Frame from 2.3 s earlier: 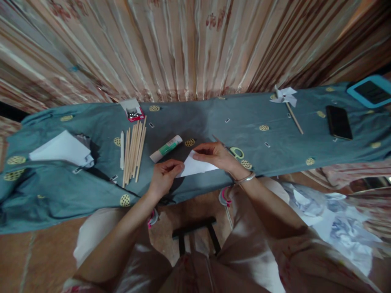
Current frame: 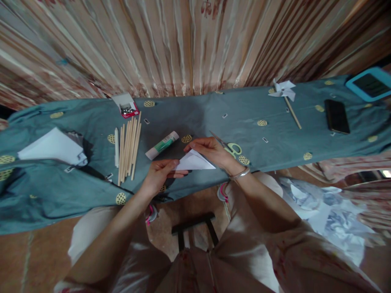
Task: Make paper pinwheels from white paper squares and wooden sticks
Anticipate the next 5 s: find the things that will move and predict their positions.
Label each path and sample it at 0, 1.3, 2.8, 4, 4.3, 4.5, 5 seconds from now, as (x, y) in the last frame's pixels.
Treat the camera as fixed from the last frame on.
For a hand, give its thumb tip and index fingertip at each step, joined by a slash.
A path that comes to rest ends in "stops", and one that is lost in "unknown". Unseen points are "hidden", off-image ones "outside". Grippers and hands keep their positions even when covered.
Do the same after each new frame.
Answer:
white paper square: (194, 162) (193, 170) (175, 141) (159, 133) (162, 134) stops
scissors with pale green handles: (227, 146) (227, 146) (217, 143) (181, 160) stops
left hand: (182, 160)/(180, 165) (182, 167)/(180, 170) (167, 146)/(167, 150) (151, 139)/(152, 145) (154, 140)/(155, 143) stops
right hand: (188, 145)/(185, 154) (198, 154)/(199, 156) (222, 151)/(220, 145) (185, 171)/(178, 165) stops

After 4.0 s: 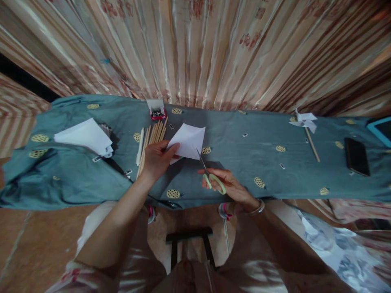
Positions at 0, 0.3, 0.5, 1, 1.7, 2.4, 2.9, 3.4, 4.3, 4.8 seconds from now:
scissors with pale green handles: (206, 172) (206, 172) (206, 172) (205, 172) (205, 172) (206, 171) (207, 172) (207, 172) (208, 172) (217, 172)
left hand: (180, 145)/(178, 150) (181, 146)/(181, 149) (182, 147)/(181, 149) (184, 147)/(181, 151) (182, 147)/(181, 150) (186, 147)/(182, 151) (185, 150)/(184, 152) (185, 151)/(185, 153) (186, 151)/(186, 155) (182, 145)/(180, 147)
right hand: (207, 183)/(198, 174) (207, 184)/(199, 175) (206, 183)/(199, 175) (206, 184)/(198, 175) (205, 185)/(199, 175) (205, 184)/(200, 176) (205, 184)/(200, 177) (206, 184)/(201, 177) (206, 185)/(202, 178) (217, 186)/(211, 179)

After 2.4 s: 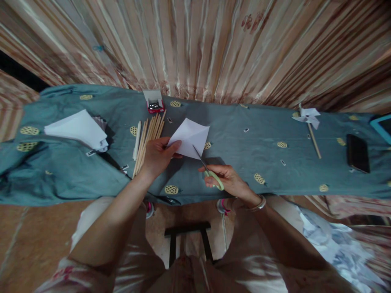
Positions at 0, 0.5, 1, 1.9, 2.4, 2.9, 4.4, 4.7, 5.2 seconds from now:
white paper square: (190, 138) (191, 139) (192, 139) (192, 140) (186, 133) (205, 161) (198, 148) (184, 136) (183, 135)
scissors with pale green handles: (205, 167) (206, 167) (206, 167) (207, 167) (216, 167) (240, 145) (223, 149) (215, 163) (203, 174)
left hand: (184, 142)/(181, 145) (183, 145)/(183, 147) (184, 145)/(184, 147) (185, 146)/(184, 149) (180, 139)/(178, 141) (198, 163)/(194, 168) (205, 158)/(198, 158) (190, 147)/(184, 149) (189, 146)/(183, 145)
right hand: (204, 179)/(198, 171) (205, 179)/(199, 172) (205, 180)/(200, 173) (205, 180)/(201, 173) (216, 182)/(210, 174) (226, 158)/(229, 146) (212, 160)/(215, 157) (214, 175)/(207, 171) (199, 191)/(197, 184)

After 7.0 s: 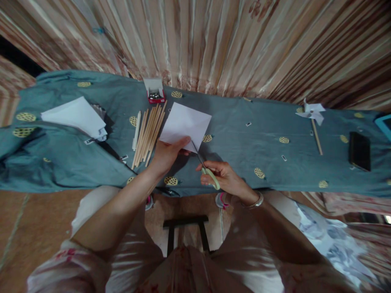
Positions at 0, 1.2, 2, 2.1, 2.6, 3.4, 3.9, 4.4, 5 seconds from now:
scissors with pale green handles: (203, 165) (204, 164) (205, 164) (205, 164) (205, 164) (205, 163) (205, 164) (204, 166) (216, 158)
left hand: (191, 138)/(187, 136) (193, 141)/(188, 137) (196, 144)/(191, 141) (196, 143)/(191, 140) (197, 144)/(192, 142) (197, 144)/(192, 141) (195, 139)/(189, 141) (192, 137)/(187, 138) (189, 136)/(183, 131)
right hand: (199, 181)/(198, 174) (200, 180)/(200, 173) (200, 179)/(200, 171) (200, 179)/(200, 171) (200, 178)/(201, 171) (200, 178)/(201, 171) (199, 180)/(200, 173) (200, 182)/(199, 175) (209, 171)/(210, 165)

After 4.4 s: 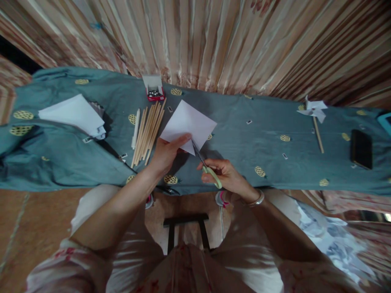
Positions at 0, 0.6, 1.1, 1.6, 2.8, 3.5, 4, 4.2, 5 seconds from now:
white paper square: (189, 127) (186, 127) (207, 156) (223, 145) (187, 122) (192, 126) stops
scissors with pale green handles: (204, 164) (217, 156) (239, 138) (249, 128) (212, 162) (211, 165) stops
left hand: (192, 135)/(187, 136) (189, 134)/(183, 129) (210, 162)/(206, 150) (209, 164)/(203, 167) (184, 121)/(191, 121) (187, 127)/(196, 124) stops
right hand: (200, 181)/(199, 173) (209, 169)/(210, 164) (229, 144)/(226, 141) (233, 134)/(238, 131) (205, 175)/(202, 169) (205, 178)/(202, 173) stops

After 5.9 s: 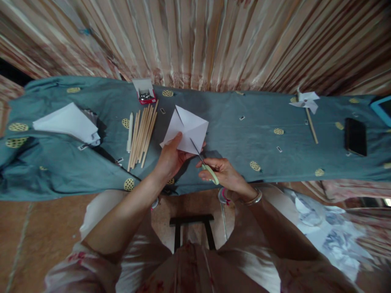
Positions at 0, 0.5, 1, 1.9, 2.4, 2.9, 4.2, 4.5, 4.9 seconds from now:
white paper square: (186, 131) (186, 132) (186, 132) (186, 132) (176, 123) (182, 128) (203, 136) (197, 138) (199, 132)
scissors with pale green handles: (203, 163) (203, 163) (203, 162) (203, 162) (202, 164) (217, 150) (231, 135) (224, 138) (221, 140)
left hand: (183, 132)/(190, 128) (184, 132)/(189, 128) (184, 133)/(193, 130) (184, 132)/(190, 128) (172, 126)/(178, 119) (178, 129)/(181, 124) (207, 152)/(207, 140) (206, 150)/(200, 142) (202, 146)/(200, 142)
right hand: (197, 177)/(198, 171) (196, 177)/(198, 171) (196, 178)/(199, 171) (197, 179)/(199, 171) (197, 180)/(198, 172) (210, 159)/(209, 156) (216, 144)/(220, 139) (209, 147)/(214, 141) (206, 150)/(213, 147)

